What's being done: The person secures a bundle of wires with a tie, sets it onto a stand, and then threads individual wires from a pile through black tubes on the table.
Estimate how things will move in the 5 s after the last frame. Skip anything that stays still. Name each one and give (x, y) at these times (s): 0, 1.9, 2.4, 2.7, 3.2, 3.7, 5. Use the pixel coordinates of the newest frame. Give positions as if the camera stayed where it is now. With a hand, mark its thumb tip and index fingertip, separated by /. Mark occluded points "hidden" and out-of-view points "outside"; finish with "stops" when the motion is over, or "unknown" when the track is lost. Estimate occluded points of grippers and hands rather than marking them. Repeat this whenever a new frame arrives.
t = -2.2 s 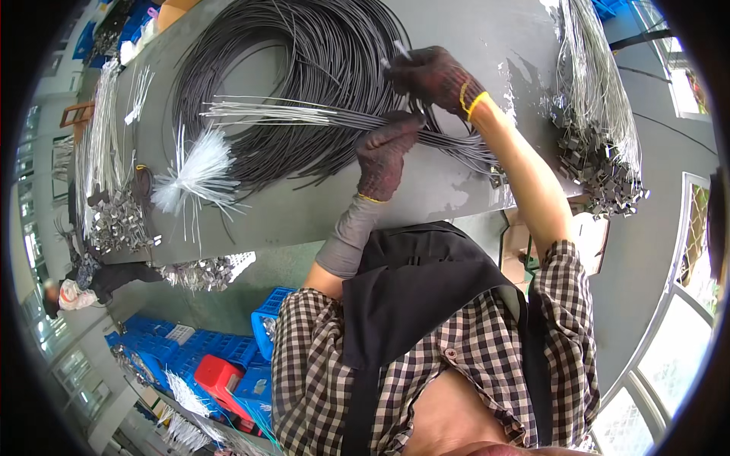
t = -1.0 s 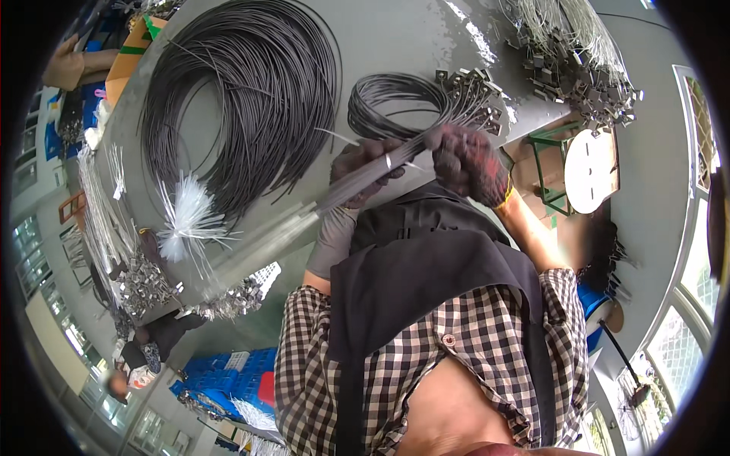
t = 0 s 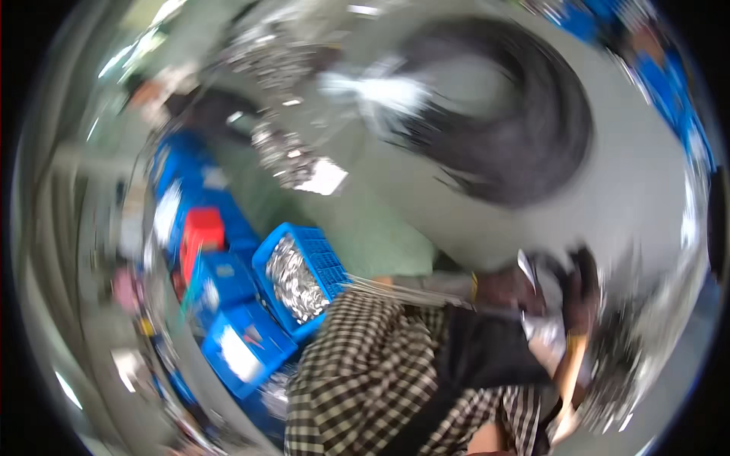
coiled bundle of black-sleeved wires: (542, 285) (539, 299) (532, 302) (529, 300) (544, 308) (549, 303) (549, 311)
left hand: (526, 313)/(535, 312) (526, 283)/(519, 277) (509, 301)/(501, 305) (513, 286)/(516, 292) (531, 315)/(531, 314) (532, 298)/(534, 297) (543, 299)/(553, 292)
right hand: (575, 269)/(584, 247) (492, 278)/(495, 267) (528, 306)/(526, 287) (537, 311)/(535, 292) (546, 320)/(543, 316) (540, 296)/(538, 283) (550, 300)/(545, 287)

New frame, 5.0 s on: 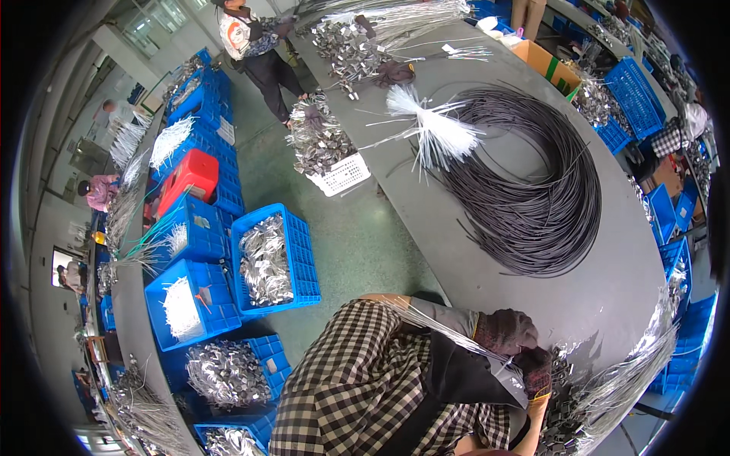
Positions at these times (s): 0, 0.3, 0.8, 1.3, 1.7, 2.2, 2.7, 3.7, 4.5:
coiled bundle of black-sleeved wires: (519, 367) (518, 360) (533, 341) (537, 340) (533, 340) (527, 341) (526, 349) outside outside
left hand: (521, 352)/(531, 349) (510, 344)/(511, 340) (515, 331)/(518, 327) (518, 331)/(512, 337) (515, 330)/(501, 334) (499, 328)/(485, 329) (483, 322)/(482, 327) (501, 387)/(523, 392) (502, 373)/(527, 374)
right hand: (520, 361)/(520, 348) (520, 350)/(525, 339) (511, 351)/(511, 347) (514, 352)/(515, 346) (512, 354)/(514, 348) (511, 358)/(513, 351) (512, 359)/(525, 347) outside outside

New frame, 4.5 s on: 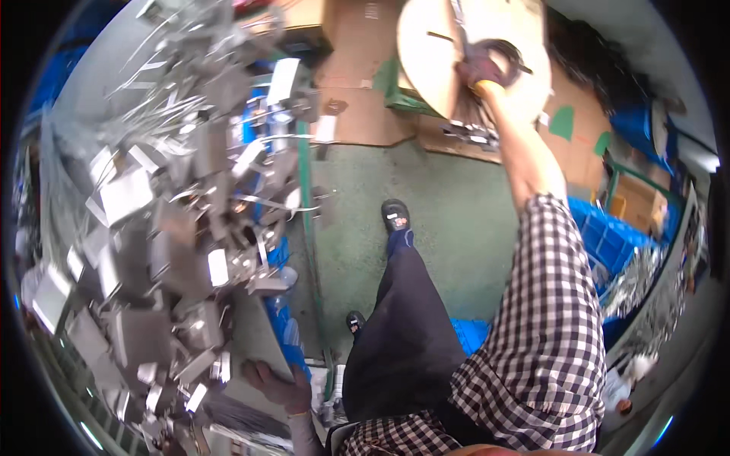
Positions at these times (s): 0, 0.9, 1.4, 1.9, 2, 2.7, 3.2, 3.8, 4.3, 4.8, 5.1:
thin black tube: hidden hidden hidden hidden hidden (203, 419) (257, 435) (198, 444) (226, 406) (221, 417) (209, 429)
thin black tube: hidden hidden hidden hidden hidden (205, 385) (259, 423) outside (227, 414) (215, 387) (205, 412)
thin black tube: hidden hidden hidden hidden hidden (205, 385) (259, 423) outside (227, 414) (215, 387) (207, 412)
thin black tube: hidden hidden hidden hidden hidden (207, 386) (261, 424) outside (243, 423) (231, 392) (220, 414)
silver wire with metal end piece: hidden hidden hidden hidden hidden hidden outside (189, 450) (356, 381) (363, 388) (404, 379)
left hand: (293, 363)/(259, 357) (304, 370)/(271, 361) (239, 406)/(238, 404) (261, 379)/(264, 378) (248, 388)/(251, 387) (337, 448)/(343, 439) (340, 448)/(344, 445) outside (275, 408)/(271, 396) (359, 396)/(363, 382) (335, 414)/(341, 401)
right hand: (468, 66)/(476, 61) (268, 371)/(251, 363) (261, 377)/(250, 360) (274, 403)/(263, 397) (257, 428)/(246, 424) (174, 407)/(149, 406) (231, 435)/(225, 435) (278, 435)/(266, 410) (467, 389)/(464, 377) (473, 384)/(468, 377) (493, 379)/(490, 376)

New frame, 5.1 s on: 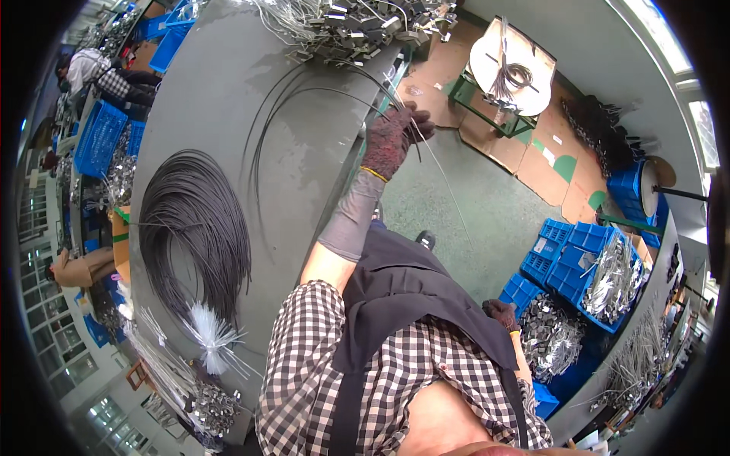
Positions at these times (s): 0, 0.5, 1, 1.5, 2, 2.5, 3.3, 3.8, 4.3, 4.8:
thin black tube: (302, 68) (199, 92) (237, 79) (268, 66) (227, 83) (220, 117) (217, 138) stops
thin black tube: (299, 73) (189, 102) (224, 89) (233, 99) (222, 97) (229, 92) (275, 120) (289, 95) (299, 82) (218, 83)
thin black tube: (299, 75) (189, 107) (222, 97) (231, 102) (219, 103) (226, 103) (274, 128) (286, 106) (300, 96) (210, 93)
thin black tube: (294, 93) (187, 138) (216, 122) (231, 120) (216, 117) (223, 117) (271, 144) (282, 122) (292, 108) (205, 117)
silver wire with metal end piece: (439, 165) (404, 174) (405, 173) (384, 169) (339, 124) (262, 112) (233, 136) stops
silver wire with metal end piece: hidden hidden hidden hidden hidden hidden (426, 70) (407, 40) (439, 161) (411, 171)
left hand: (405, 111)/(413, 107) (274, 100)/(279, 87) (324, 121)/(333, 113) (336, 125)/(345, 124) (301, 105)/(308, 106) (319, 122)/(323, 119) (365, 234)/(377, 233) (401, 171)/(406, 168) (424, 115)/(430, 111) (303, 86)/(308, 79)
right hand: (489, 305)/(484, 305) (490, 283)/(488, 281) (482, 268)/(480, 266) (426, 196)/(422, 193) (377, 156)/(373, 156) (314, 96)/(330, 102) (462, 186)/(463, 189) (435, 83)/(430, 78) (487, 293)/(482, 292) (494, 290)/(490, 289)

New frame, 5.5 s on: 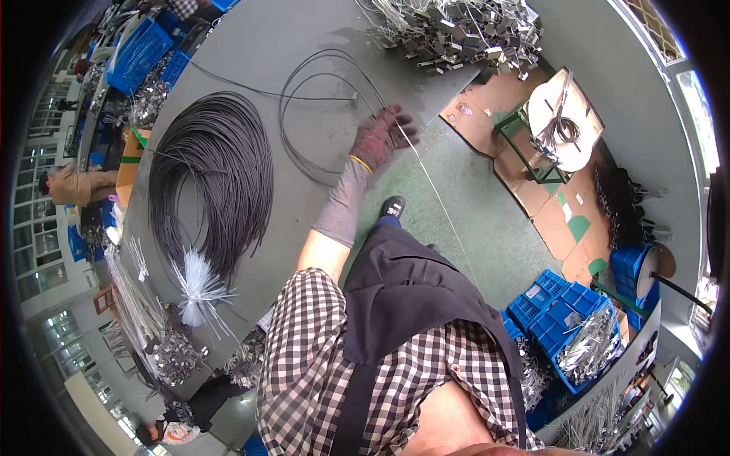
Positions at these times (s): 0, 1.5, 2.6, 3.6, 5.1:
thin black tube: (314, 55) (317, 31) (296, 44) (281, 54) (281, 54)
thin black tube: (306, 63) (279, 58) (285, 49) (322, 74) (296, 31)
thin black tube: (297, 87) (262, 70) (273, 67) (264, 74) (264, 74)
silver wire with metal end piece: (439, 199) (376, 90) (316, 64) (290, 65) (290, 65)
silver wire with metal end piece: hidden hidden hidden (499, 96) (456, 166)
left hand: (387, 110)/(394, 106) (383, 89)/(389, 94) (365, 99)/(365, 101) (415, 122)/(419, 124) (370, 64)/(378, 57)
right hand: (479, 311)/(476, 308) (418, 139)/(411, 134) (367, 90)/(383, 81) (502, 229)/(505, 219) (483, 303)/(480, 298)

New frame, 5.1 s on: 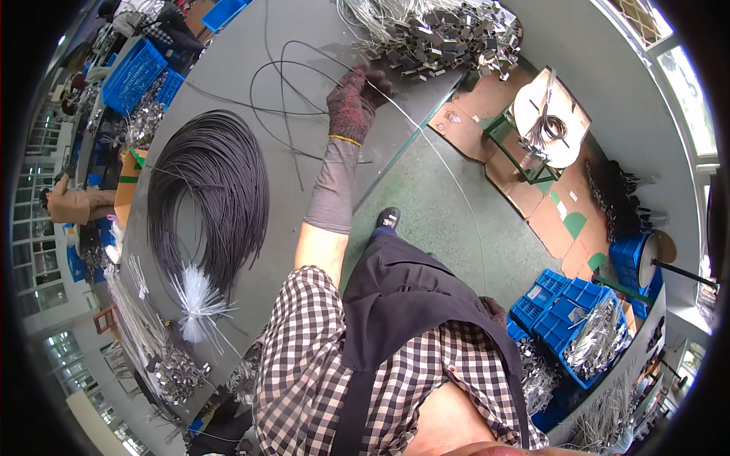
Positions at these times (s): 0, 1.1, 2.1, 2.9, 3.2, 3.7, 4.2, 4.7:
thin black tube: (287, 43) (291, 45) (305, 37) (318, 47) (288, 63) stops
thin black tube: (253, 85) (253, 85) (253, 85) (253, 85) (241, 72) (249, 29) (277, 51) (345, 53)
silver wire with metal end piece: (445, 165) (404, 142) (365, 105) (333, 59) (298, 68) stops
silver wire with metal end piece: hidden hidden hidden hidden (433, 44) (450, 88) (453, 86) (464, 134)
left hand: (358, 73)/(365, 67) (370, 94)/(376, 99) (348, 76)/(356, 78) (385, 103)/(392, 103) (280, 94)/(288, 97) (318, 90)/(326, 89) (343, 128)/(350, 126) (455, 126)/(460, 124)
right hand: (483, 305)/(481, 300) (449, 223)/(443, 219) (399, 152)/(392, 147) (390, 85)/(392, 101) (435, 56)/(437, 62) (445, 154)/(446, 163) (448, 173)/(447, 172) (481, 224)/(475, 216)

